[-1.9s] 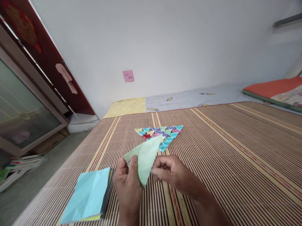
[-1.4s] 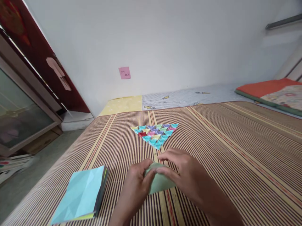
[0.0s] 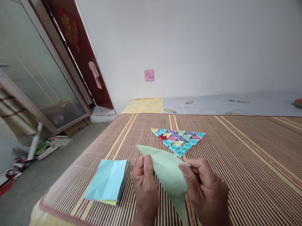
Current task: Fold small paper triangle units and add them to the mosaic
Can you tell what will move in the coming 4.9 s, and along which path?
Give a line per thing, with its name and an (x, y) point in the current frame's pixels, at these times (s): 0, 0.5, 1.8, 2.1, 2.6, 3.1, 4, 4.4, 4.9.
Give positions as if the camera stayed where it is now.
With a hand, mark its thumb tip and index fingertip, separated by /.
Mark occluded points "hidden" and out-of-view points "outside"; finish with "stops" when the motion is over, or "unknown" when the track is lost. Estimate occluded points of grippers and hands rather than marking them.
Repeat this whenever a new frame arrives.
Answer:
light green origami paper: (169, 173) (169, 177) (184, 171) (182, 173) (183, 170) (163, 152) (166, 152) (164, 153) (168, 155)
left hand: (149, 156)/(155, 164) (153, 155)/(155, 161) (173, 161)/(171, 160) (147, 148)/(149, 152) (179, 163)/(178, 160) (166, 155)/(162, 153) (169, 155)/(167, 157) (169, 156)/(165, 158) (171, 158)/(168, 162)
right hand: (183, 164)/(182, 170) (183, 164)/(183, 170) (190, 155)/(192, 163) (188, 156)/(192, 165) (193, 153)/(194, 159) (179, 168)/(175, 169) (178, 159)/(184, 169) (177, 157)/(183, 162) (181, 155)/(186, 164)

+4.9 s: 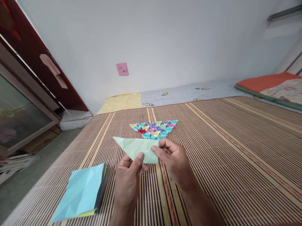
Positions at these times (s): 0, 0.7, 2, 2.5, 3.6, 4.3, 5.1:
light green origami paper: (141, 149) (151, 155) (150, 153) (151, 159) (143, 158) (138, 154) (146, 151)
left hand: (144, 152)/(143, 156) (145, 156)/(147, 155) (149, 154)/(142, 145) (153, 158)/(153, 153) (149, 154)/(147, 150) (143, 153)/(139, 151) (151, 153)/(148, 149)
right hand: (151, 147)/(157, 154) (161, 148)/(165, 152) (155, 147)/(157, 158) (154, 152)/(164, 162) (151, 151)/(157, 160) (140, 172)/(145, 172) (154, 149)/(155, 152)

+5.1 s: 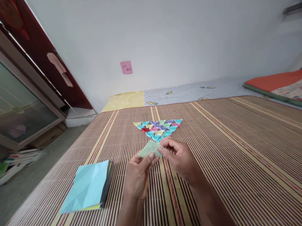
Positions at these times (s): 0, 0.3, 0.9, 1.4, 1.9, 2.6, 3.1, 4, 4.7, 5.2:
right hand: (159, 147)/(160, 151) (162, 148)/(158, 143) (160, 149)/(156, 145) (161, 148)/(160, 149) (160, 150)/(163, 155) (161, 148)/(165, 156) (164, 146)/(164, 148) (162, 150)/(159, 146) (161, 151)/(158, 147) (160, 155)/(158, 149)

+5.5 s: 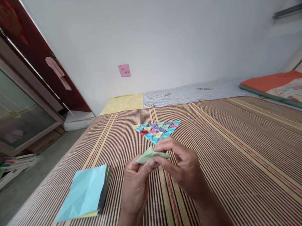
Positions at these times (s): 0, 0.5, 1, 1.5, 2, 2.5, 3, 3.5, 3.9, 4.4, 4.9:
light green origami paper: (151, 154) (150, 154) (148, 153) (150, 151) (148, 149) (152, 153) (148, 151) (148, 149) (144, 151) (148, 152) (150, 153)
left hand: (157, 158)/(154, 154) (158, 159)/(155, 158) (156, 160)/(145, 144) (150, 156)/(142, 143) (156, 157)/(146, 143) (161, 158)/(155, 155) (156, 159)/(146, 147) (147, 154)/(145, 159) (154, 154)/(149, 155) (155, 156)/(149, 147) (155, 156)/(144, 143)
right hand: (157, 156)/(155, 154) (157, 155)/(154, 157) (158, 160)/(154, 163) (160, 159)/(156, 163) (158, 157)/(155, 159) (157, 152)/(156, 155) (158, 158)/(155, 162) (158, 157)/(155, 161) (160, 154)/(155, 155) (156, 151)/(154, 156) (158, 150)/(152, 153)

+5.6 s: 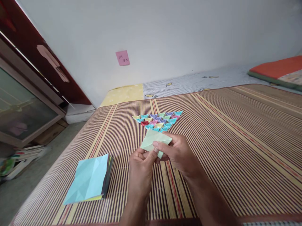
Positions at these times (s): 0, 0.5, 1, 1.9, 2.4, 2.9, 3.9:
light green origami paper: (155, 141) (148, 141) (143, 139) (141, 141) (145, 142) stops
left hand: (162, 147)/(159, 147) (158, 146)/(153, 142) (151, 143)/(148, 145) (150, 143)/(142, 140) (152, 144)/(146, 139) stops
right hand: (153, 143)/(154, 144) (153, 138)/(155, 144) (149, 145)/(154, 151) (152, 147)/(154, 151) (158, 139)/(152, 138) (157, 141)/(152, 141) (159, 143)/(156, 144)

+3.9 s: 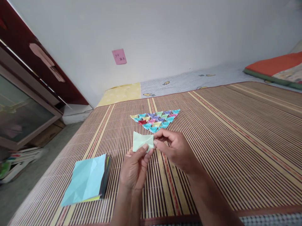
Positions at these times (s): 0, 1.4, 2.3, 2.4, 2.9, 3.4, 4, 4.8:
light green origami paper: (143, 142) (146, 142) (148, 142) (148, 143) (149, 141) (152, 141) (149, 141) (153, 142)
left hand: (148, 145)/(142, 138) (151, 144)/(147, 138) (153, 144)/(150, 137) (153, 144)/(151, 138) (153, 144)/(153, 140) (150, 144)/(153, 145) (148, 142)/(149, 137) (152, 148)/(152, 145)

